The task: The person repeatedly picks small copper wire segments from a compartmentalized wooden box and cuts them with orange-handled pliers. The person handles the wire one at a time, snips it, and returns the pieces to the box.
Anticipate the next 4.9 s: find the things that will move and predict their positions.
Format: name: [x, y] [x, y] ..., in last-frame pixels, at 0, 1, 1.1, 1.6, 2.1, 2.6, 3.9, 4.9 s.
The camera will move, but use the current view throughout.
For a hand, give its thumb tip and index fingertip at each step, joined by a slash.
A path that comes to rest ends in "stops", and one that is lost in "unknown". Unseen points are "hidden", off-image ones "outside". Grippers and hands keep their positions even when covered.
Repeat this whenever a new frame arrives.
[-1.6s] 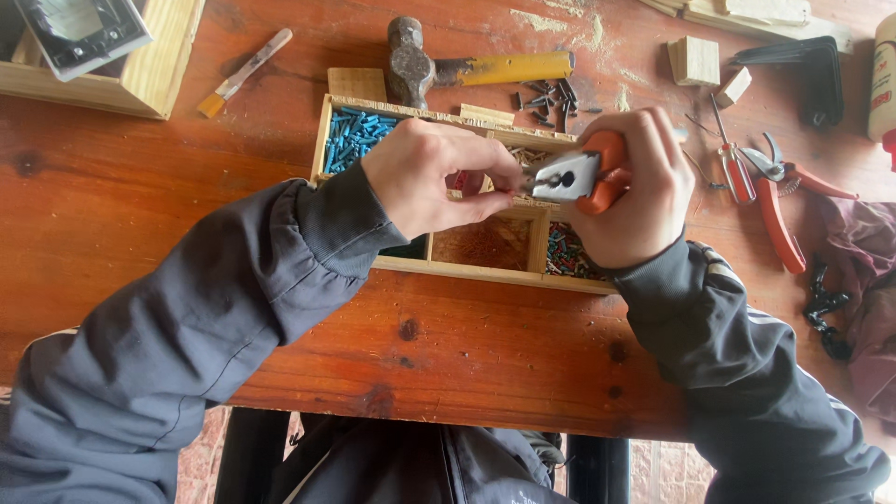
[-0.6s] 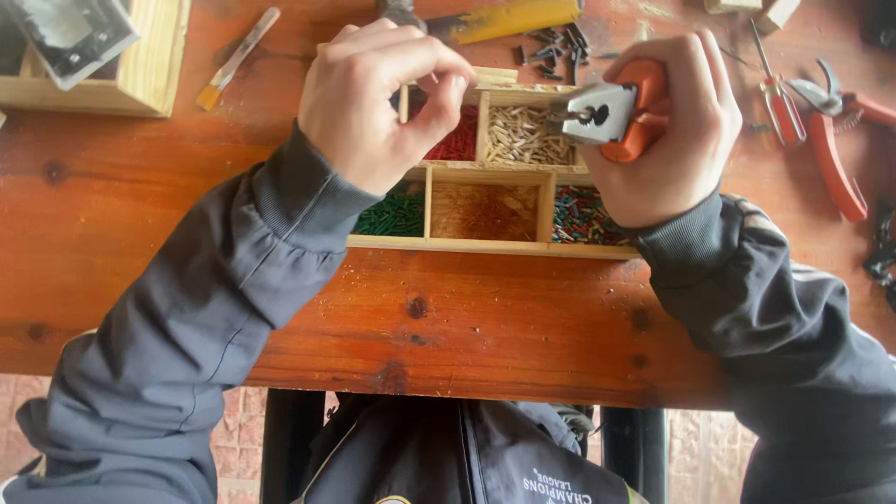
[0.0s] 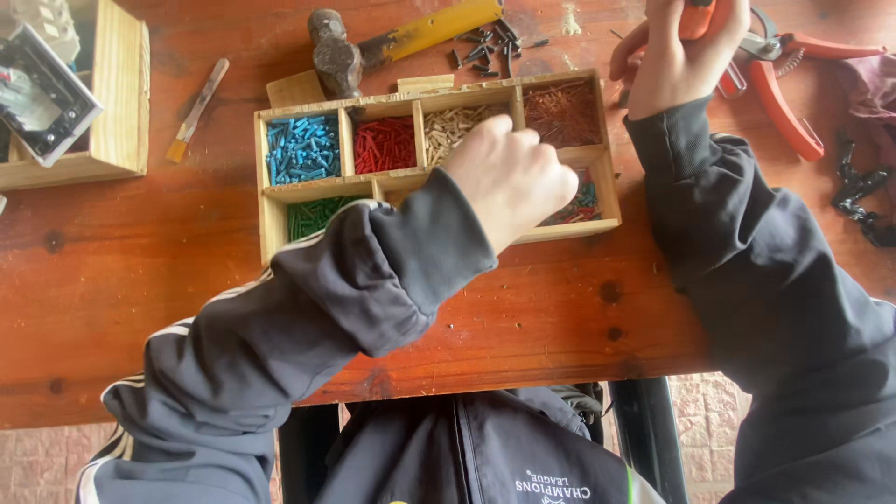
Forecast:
orange-handled pliers: [697, 14] [652, 26] [651, 26] [649, 32] [649, 30] [663, 49] [545, 156] [529, 170]
short green insulated wire segment: hidden hidden hidden [553, 196] [556, 171] [501, 156] hidden hidden
left hand: [524, 169]/[523, 204] [527, 165]/[522, 193] [524, 154]/[522, 186] [538, 185]/[542, 186] [545, 166]/[556, 168] [495, 163]/[497, 151] [447, 213]/[444, 153] [461, 227]/[451, 160]
right hand: outside outside/[640, 18] outside/[637, 16] outside/[643, 37] outside/[636, 27] [636, 22]/[653, 5] [526, 129]/[529, 115] [498, 141]/[515, 125]

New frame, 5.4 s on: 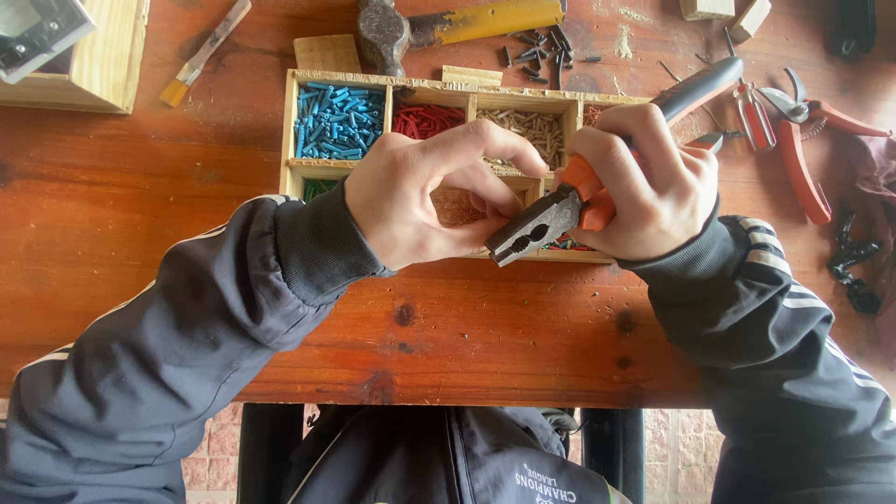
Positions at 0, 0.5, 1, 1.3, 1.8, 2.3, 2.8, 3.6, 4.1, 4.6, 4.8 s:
orange-handled pliers: [587, 193] [585, 196] [586, 199] [575, 220] [606, 182] [591, 195] [588, 194] [589, 198] [590, 201] stops
left hand: [520, 238]/[536, 172] [519, 237]/[538, 175] [516, 248]/[527, 207] [520, 254]/[533, 197] [503, 223]/[521, 207] [486, 209]/[524, 196] [503, 227]/[532, 207] [514, 234]/[534, 219] [521, 236]/[526, 227] [518, 247]/[526, 236] [502, 237]/[516, 241]
right hand: [574, 161]/[578, 142] [575, 184]/[570, 164] [558, 167]/[585, 169] [553, 246]/[587, 187] [578, 143]/[602, 160] [579, 218]/[574, 165] [570, 214]/[575, 165] [573, 225]/[580, 170] [551, 181]/[577, 177] [573, 222]/[569, 173] [556, 191]/[575, 174]

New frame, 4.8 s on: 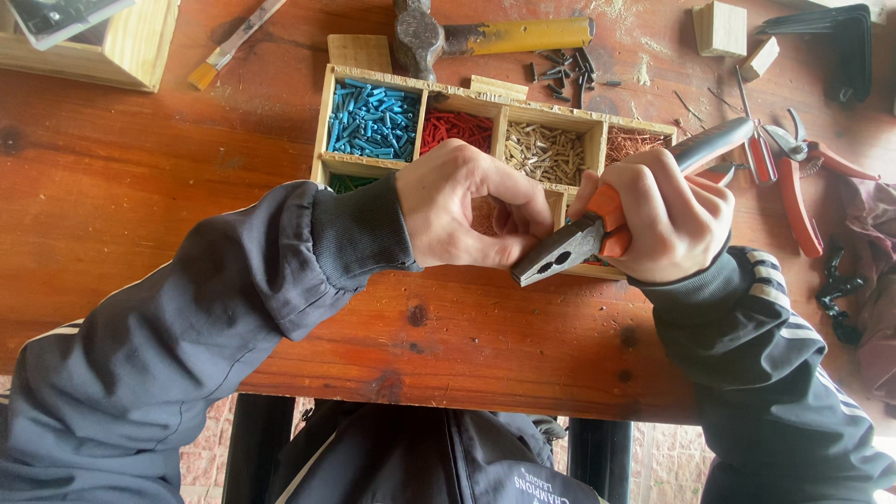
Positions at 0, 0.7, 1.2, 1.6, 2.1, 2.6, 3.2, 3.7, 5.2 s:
orange-handled pliers: [606, 221] [630, 214] [686, 172] [682, 173] [664, 180] [656, 186] [650, 191] [647, 190] [637, 192]
left hand: [529, 248]/[542, 253] [540, 245]/[548, 240] [528, 206]/[524, 212] [519, 207]/[525, 211] [524, 210]/[545, 201] [518, 214]/[535, 207] [514, 215]/[526, 211] [516, 221]/[524, 219] [520, 230]/[527, 221]
right hand: [584, 208]/[598, 193] [611, 163]/[633, 177] [667, 135]/[679, 151] [663, 138]/[677, 150] [642, 147]/[665, 159] [640, 149]/[653, 160] [629, 150]/[645, 162] [626, 151]/[644, 164] [618, 157]/[628, 163]

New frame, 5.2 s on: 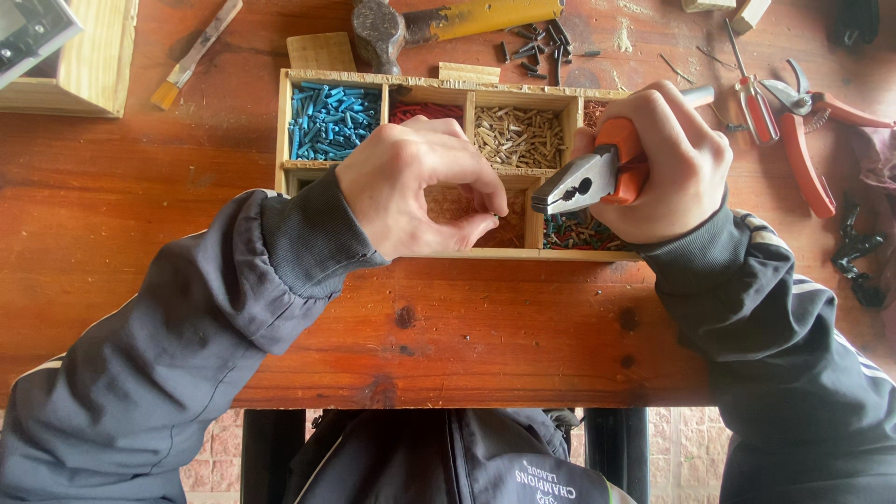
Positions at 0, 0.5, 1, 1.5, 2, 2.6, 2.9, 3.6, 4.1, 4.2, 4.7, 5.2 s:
orange-handled pliers: [616, 165] [610, 169] [596, 176] [605, 165] [614, 158] [599, 164] [607, 163] [611, 169] [614, 167] [615, 166] [592, 188] [583, 192]
short green insulated wire segment: [500, 220] [502, 216] [497, 216] [522, 186] [533, 167] [506, 179] [512, 187] [510, 197] [516, 208] [516, 208] [491, 240] hidden
left hand: [494, 218]/[499, 209] [491, 207]/[505, 192] [487, 210]/[513, 175] [488, 185]/[499, 127] [483, 163]/[491, 148] [500, 190]/[501, 177] [499, 195]/[506, 183] [500, 206]/[507, 192] [498, 210]/[506, 196] [498, 208]/[505, 198] [505, 222]/[503, 208] [511, 214]/[498, 208]
right hand: [592, 130]/[603, 136] [605, 167]/[601, 121] [611, 151]/[601, 122] [605, 155]/[601, 147] [587, 174]/[624, 158] [579, 161]/[607, 160] [613, 168]/[606, 136] [634, 163]/[616, 145] [613, 164]/[612, 123] [616, 159]/[613, 118] [612, 168]/[596, 147] [612, 172]/[580, 156]

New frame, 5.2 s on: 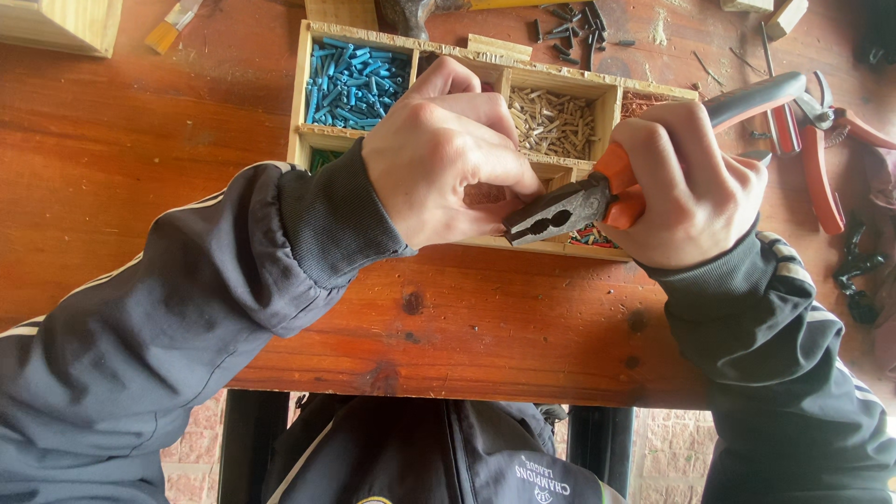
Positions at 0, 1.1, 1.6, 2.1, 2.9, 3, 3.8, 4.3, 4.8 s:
orange-handled pliers: [615, 189] [664, 171] [647, 160] [646, 153] [643, 154] [643, 156] [653, 152] [641, 156] [638, 156]
short green insulated wire segment: hidden [537, 198] [534, 176] [536, 166] [538, 175] [538, 177] [550, 165] [442, 59] hidden
left hand: [540, 205]/[528, 198] [524, 198]/[533, 200] [521, 180]/[528, 171] [536, 162]/[521, 157] [559, 165]/[508, 167] [561, 168]/[507, 168] [570, 162]/[536, 150] [425, 29]/[427, 56] [451, 116]/[458, 113]
right hand: [648, 171]/[616, 151] [653, 125]/[657, 140] [665, 184]/[651, 115] [644, 151]/[649, 111] [639, 145]/[643, 118] [643, 149]/[643, 120] [659, 152]/[651, 122] [639, 153]/[643, 123] [638, 149]/[637, 124]

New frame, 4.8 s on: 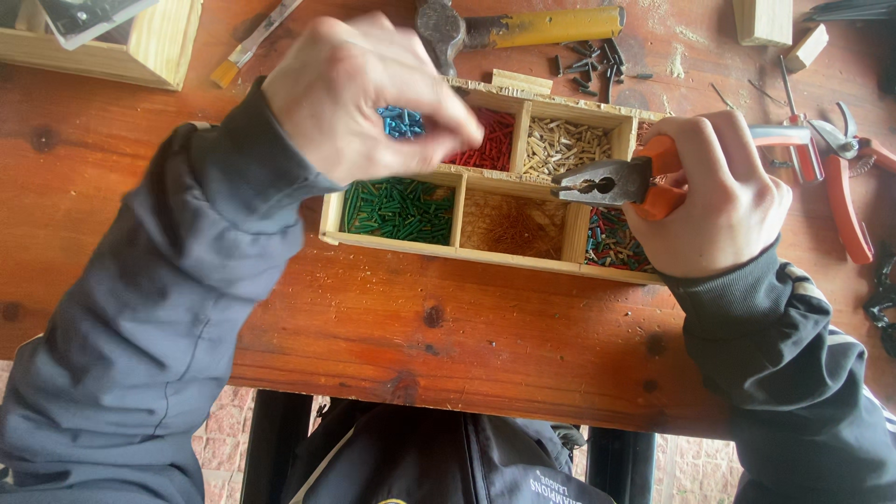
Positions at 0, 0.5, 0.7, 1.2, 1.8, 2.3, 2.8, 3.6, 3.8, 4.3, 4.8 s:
orange-handled pliers: [651, 181] [648, 181] [647, 180] [651, 176] [666, 161] [687, 146] [678, 146] [681, 145] [684, 158] [657, 182] [643, 203]
short red insulated wire segment: hidden hidden hidden hidden hidden hidden hidden [618, 229] [603, 204] [565, 205] [550, 223]
left hand: [471, 143]/[478, 140] [449, 158]/[435, 172] [458, 170]/[445, 182] [505, 190]/[499, 201] [544, 212]/[549, 213] [611, 215]/[590, 247] [591, 226]/[585, 254] [612, 228]/[603, 237] [596, 209]/[589, 210] [549, 210]/[557, 214] [544, 227]/[549, 217]
right hand: [651, 174]/[649, 151] [645, 167]/[648, 153] [639, 168]/[645, 153] [635, 172]/[657, 135] [643, 170]/[683, 113] [659, 176]/[698, 106] [643, 175]/[695, 102] [647, 174]/[704, 100] [651, 165]/[689, 127] [657, 174]/[653, 133] [669, 179]/[638, 156]

